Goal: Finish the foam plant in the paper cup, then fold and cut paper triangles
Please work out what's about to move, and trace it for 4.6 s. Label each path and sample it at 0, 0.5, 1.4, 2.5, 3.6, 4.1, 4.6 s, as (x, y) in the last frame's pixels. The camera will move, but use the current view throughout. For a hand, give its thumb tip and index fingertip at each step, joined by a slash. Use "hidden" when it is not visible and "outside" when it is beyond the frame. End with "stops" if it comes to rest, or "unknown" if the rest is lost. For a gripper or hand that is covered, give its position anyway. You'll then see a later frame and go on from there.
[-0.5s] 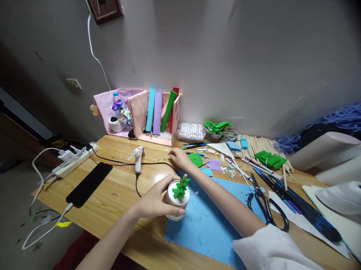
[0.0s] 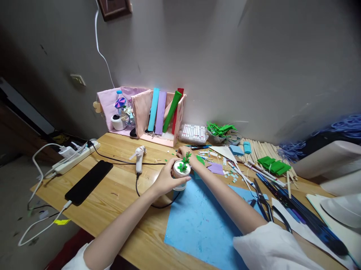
patterned paper cup with green foam plant: (180, 175) (172, 172) (169, 167) (171, 170) (172, 171) (172, 170) (164, 166)
small green foam leaf: hidden (188, 151) (182, 163) (182, 165) (183, 164) (179, 162) hidden
left hand: (191, 178)/(185, 163) (180, 171)/(173, 161) (179, 169)/(167, 158) (180, 173)/(169, 160) (182, 174)/(171, 161) (182, 173)/(171, 160) (169, 164)/(164, 154)
right hand: (175, 151)/(178, 154) (188, 150)/(189, 152) (184, 163)/(185, 161) (184, 166)/(189, 163) (185, 165)/(193, 164) (185, 164)/(189, 164) (178, 153)/(176, 154)

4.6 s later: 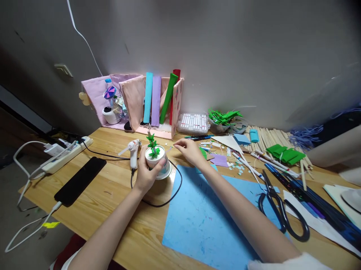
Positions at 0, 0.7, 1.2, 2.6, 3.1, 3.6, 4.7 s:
patterned paper cup with green foam plant: (157, 161) (166, 170) (169, 176) (169, 185) (169, 185) (169, 183) (162, 163)
small green foam leaf: hidden hidden (180, 136) (171, 143) (172, 144) (172, 143) hidden
left hand: (164, 159)/(158, 148) (168, 168)/(166, 153) (167, 168)/(169, 155) (164, 175)/(174, 163) (165, 174)/(177, 162) (164, 173)/(174, 161) (169, 161)/(163, 150)
right hand: (176, 145)/(173, 147) (173, 143)/(171, 144) (186, 138)/(184, 135) (177, 146)/(175, 146) (178, 147)/(175, 147) (178, 146)/(175, 147) (178, 142)/(175, 142)

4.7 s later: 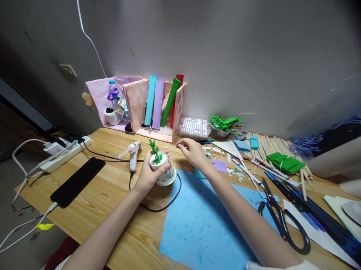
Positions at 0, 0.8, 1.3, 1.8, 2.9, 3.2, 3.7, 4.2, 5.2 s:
patterned paper cup with green foam plant: (162, 167) (178, 182) (172, 172) (154, 162) (160, 164) (161, 164) (161, 164) (162, 162) (158, 164)
small green foam leaf: hidden hidden hidden (172, 153) (167, 151) (166, 152) (166, 151) (167, 150) (158, 165)
left hand: (169, 165)/(164, 154) (189, 193)/(183, 170) (182, 181)/(173, 161) (161, 159)/(148, 150) (171, 165)/(156, 153) (173, 166)/(160, 154) (170, 164)/(158, 152) (170, 163)/(161, 153) (171, 166)/(156, 154)
right hand: (179, 145)/(176, 146) (163, 154)/(162, 154) (165, 157)/(164, 158) (172, 151)/(174, 152) (168, 152)/(170, 149) (169, 152)/(171, 149) (169, 151)/(172, 149) (169, 150)/(173, 148) (156, 166)/(166, 163)

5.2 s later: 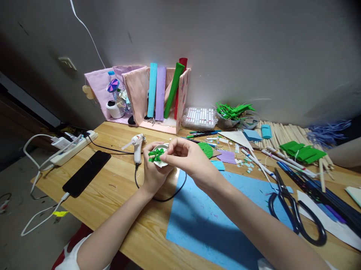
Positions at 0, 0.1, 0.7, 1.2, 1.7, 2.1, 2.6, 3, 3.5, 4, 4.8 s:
patterned paper cup with green foam plant: (161, 156) (161, 156) (161, 156) (161, 156) (161, 154) (163, 152) (164, 152) (168, 155) (169, 157) stops
blue and black pen: hidden hidden hidden hidden hidden (188, 139) (187, 141) (191, 154) stops
left hand: (175, 157)/(159, 145) (175, 157)/(159, 146) (178, 160)/(165, 147) (175, 158)/(161, 145) (175, 156)/(160, 145) (173, 155)/(159, 144) (173, 155)/(161, 148) (177, 159)/(165, 155) (179, 160)/(167, 154) stops
right hand: (158, 157)/(169, 154) (158, 157)/(169, 153) (158, 158)/(167, 153) (159, 154)/(169, 151) (161, 153)/(171, 150) (192, 125)/(190, 127) (194, 134)/(189, 137) (216, 139)/(210, 141) (229, 133)/(218, 128) (222, 135)/(220, 136) (201, 137)/(200, 134)

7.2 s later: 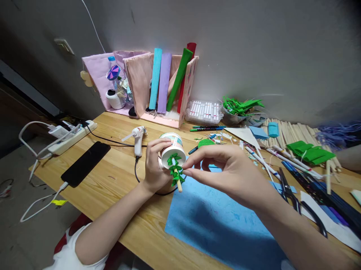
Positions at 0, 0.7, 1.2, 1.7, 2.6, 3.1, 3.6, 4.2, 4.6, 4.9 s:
patterned paper cup with green foam plant: (172, 151) (173, 153) (174, 152) (175, 154) (175, 154) (173, 159) (203, 156) (288, 178) (271, 187) (267, 190)
left hand: (184, 165)/(172, 144) (185, 164)/(172, 147) (185, 164)/(172, 146) (184, 162)/(174, 145) (187, 162)/(177, 145) (184, 157)/(174, 148) (212, 144)/(201, 140) (224, 170)/(216, 166) (273, 164)/(262, 152) (256, 166)/(248, 166)
right hand: (186, 169)/(184, 171) (185, 173)/(184, 177) (185, 172)/(184, 179) (186, 167)/(185, 177) (188, 155)/(186, 139) (192, 143)/(187, 141) (198, 172)/(193, 170) (284, 199)/(265, 192) (267, 208)/(256, 203) (267, 215)/(255, 211)

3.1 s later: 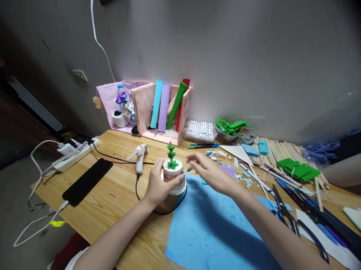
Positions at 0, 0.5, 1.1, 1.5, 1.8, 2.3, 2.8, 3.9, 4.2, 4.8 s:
patterned paper cup with green foam plant: (174, 176) (200, 174) (275, 195) (262, 204) (258, 207) (260, 207) (273, 203) (266, 188) stops
left hand: (184, 174)/(174, 166) (207, 164)/(198, 159) (218, 187)/(213, 184) (257, 182)/(249, 171) (244, 183)/(239, 184) (204, 176)/(206, 183) (219, 200)/(222, 178) (196, 211)/(201, 204) (195, 201)/(209, 185) (219, 199)/(229, 199)
right hand: (190, 161)/(186, 159) (197, 189)/(192, 188) (276, 216)/(261, 210) (262, 226)/(253, 222) (261, 232)/(252, 230) (266, 237)/(254, 235) (277, 228)/(262, 222) (186, 185)/(194, 200) (199, 145)/(194, 152) (203, 179)/(206, 191)

